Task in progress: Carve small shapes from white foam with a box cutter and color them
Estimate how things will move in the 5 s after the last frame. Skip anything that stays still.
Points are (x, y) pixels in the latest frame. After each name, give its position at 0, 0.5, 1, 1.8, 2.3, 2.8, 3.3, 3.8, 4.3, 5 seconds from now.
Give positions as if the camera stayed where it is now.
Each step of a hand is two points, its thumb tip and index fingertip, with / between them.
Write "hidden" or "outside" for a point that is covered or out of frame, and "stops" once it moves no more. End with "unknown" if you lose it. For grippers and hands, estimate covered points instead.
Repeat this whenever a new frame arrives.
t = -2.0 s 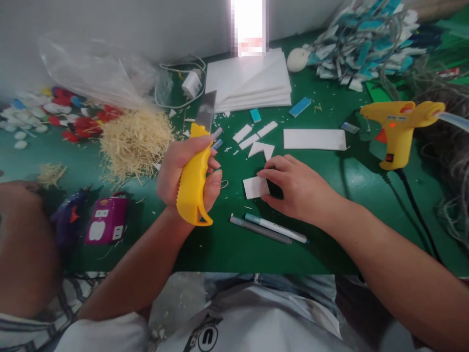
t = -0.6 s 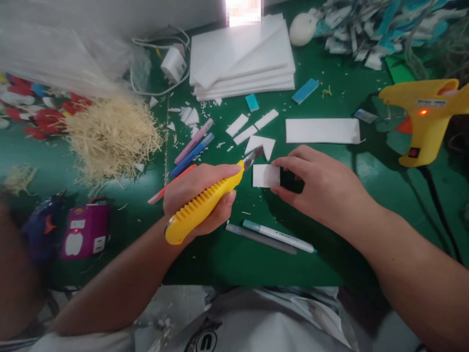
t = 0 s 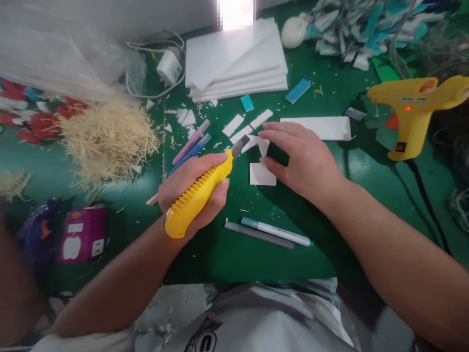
yellow box cutter: (204, 190) (203, 190) (198, 190) (199, 190) (199, 190) (199, 191) (199, 191) (203, 195) (212, 200) (219, 200)
white foam triangle: (252, 143) (251, 141) (253, 167) (257, 170) (260, 172) (260, 171) (261, 172) (271, 137) stops
white foam triangle: (264, 146) (263, 145) (266, 168) (267, 171) (268, 173) (268, 172) (269, 171) (286, 140) stops
left hand: (226, 179)/(236, 157) (225, 177)/(232, 159) (219, 178)/(227, 158) (221, 177)/(229, 160) (221, 178)/(225, 161) (219, 179)/(225, 162) (219, 177)/(225, 161) (225, 183)/(233, 168) (232, 188)/(248, 170) (239, 188)/(254, 172)
right hand: (267, 155)/(254, 139) (268, 153)/(254, 138) (275, 174)/(254, 159) (274, 175)/(255, 168) (272, 176)/(258, 168) (273, 175)/(259, 163) (272, 175)/(259, 166) (287, 148)/(279, 139) (268, 179)/(264, 161) (268, 178)/(266, 169)

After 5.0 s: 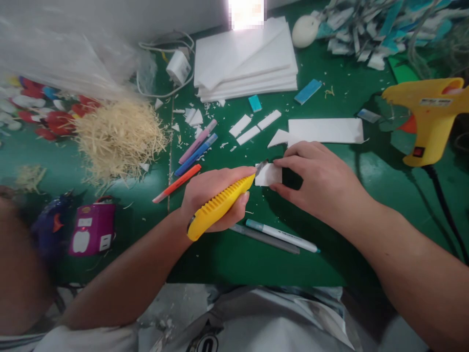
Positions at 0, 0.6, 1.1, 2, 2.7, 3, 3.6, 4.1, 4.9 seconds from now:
yellow box cutter: (224, 201) (224, 209) (221, 216) (202, 235) (206, 237) (212, 230) (225, 225) (225, 228) (212, 247)
small white foam rectangle: (269, 175) (268, 175) (268, 176) (266, 178) (257, 180) stops
left hand: (245, 190)/(261, 174) (247, 195)/(268, 182) (240, 202)/(259, 188) (224, 206)/(247, 194) (228, 207)/(253, 197) (232, 206)/(257, 195) (246, 208)/(268, 195) (243, 208)/(266, 198) (235, 218)/(258, 211)
right hand: (274, 179)/(272, 171) (274, 180)/(272, 170) (274, 179)/(273, 168) (284, 177)/(268, 162) (269, 187)/(255, 162) (267, 189)/(261, 161) (268, 186)/(263, 170) stops

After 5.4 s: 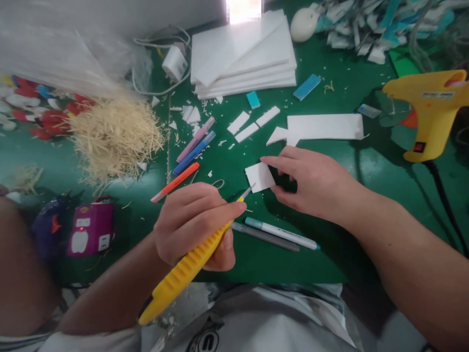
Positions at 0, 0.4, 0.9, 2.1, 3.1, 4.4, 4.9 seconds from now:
yellow box cutter: (198, 256) (199, 241) (221, 224) (224, 220) (225, 222) (216, 234) (203, 237)
small white foam rectangle: (259, 177) (266, 184) (266, 181) stops
left hand: (226, 222)/(245, 212) (227, 209)/(248, 196) (244, 204)/(264, 192) (246, 203)/(264, 188) (243, 201)/(262, 189) (233, 208)/(254, 199) (226, 207)/(248, 202)
right hand: (276, 182)/(259, 162) (269, 192)/(258, 154) (272, 187)/(257, 155) (272, 185)/(256, 156) (268, 183)/(267, 180) stops

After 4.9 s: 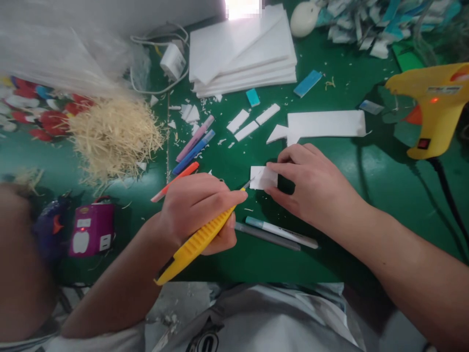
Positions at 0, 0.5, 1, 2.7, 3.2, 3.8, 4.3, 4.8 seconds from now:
yellow box cutter: (203, 237) (199, 228) (218, 221) (188, 230) (207, 258) (231, 184) (234, 181) (234, 181)
small white foam rectangle: (264, 178) (265, 179) (265, 178) (263, 181) (279, 162) (274, 169) (262, 188) (261, 194)
left hand: (226, 206)/(248, 201) (225, 206)/(246, 195) (244, 201)/(260, 187) (217, 206)/(236, 199) (236, 229)/(241, 217) (235, 170)/(243, 166) (252, 180)/(246, 188) (257, 185)/(243, 195)
right hand: (271, 182)/(269, 180) (272, 183)/(268, 181) (271, 182)/(268, 179) (273, 183)/(267, 179) (279, 165)/(275, 153) (278, 170)/(268, 148) (265, 187)/(250, 159) (260, 193)/(248, 159)

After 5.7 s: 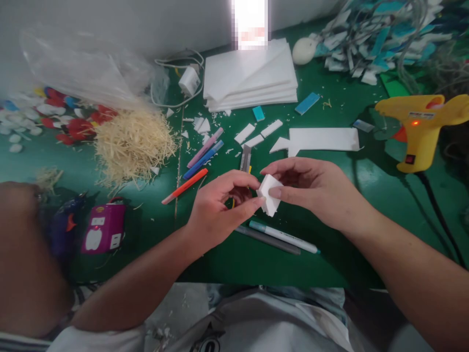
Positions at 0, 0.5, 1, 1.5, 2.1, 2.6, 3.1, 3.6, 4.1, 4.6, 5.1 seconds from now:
yellow box cutter: (244, 170) (244, 170) (244, 170) (244, 170) (243, 184) (236, 178) (249, 195) (249, 195) (256, 197) (251, 186) (246, 192)
small white foam rectangle: (270, 195) (270, 190) (268, 199) (271, 204) (278, 176) stops
left hand: (262, 198)/(260, 194) (264, 196)/(259, 190) (268, 208)/(260, 218) (275, 212)/(257, 224) (244, 201)/(236, 162) (237, 185)/(244, 158) (241, 201)/(254, 183) (243, 202)/(255, 185) (241, 211)/(261, 184) (254, 184)/(259, 181) (277, 180)/(274, 163)
right hand: (265, 192)/(263, 174) (263, 199)/(264, 178) (262, 222)/(270, 204) (268, 226)/(275, 209) (282, 177)/(276, 158) (279, 185)/(280, 173) stops

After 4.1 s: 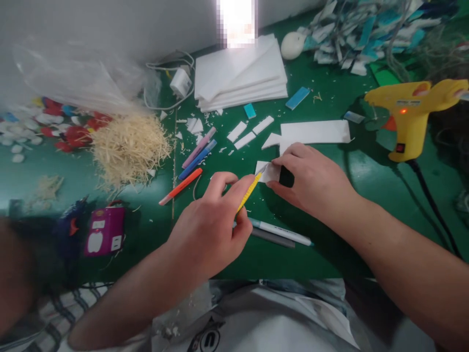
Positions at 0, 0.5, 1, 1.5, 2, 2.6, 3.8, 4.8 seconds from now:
yellow box cutter: (247, 194) (238, 182) (236, 189) (235, 199) (233, 213) (226, 219) (222, 224) (220, 221)
left hand: (233, 208)/(253, 180) (240, 180)/(245, 176) (266, 176)/(262, 159) (261, 179)/(269, 171) (258, 186)/(267, 180) (251, 195)/(265, 188) (244, 201)/(265, 191) (245, 201)/(260, 191)

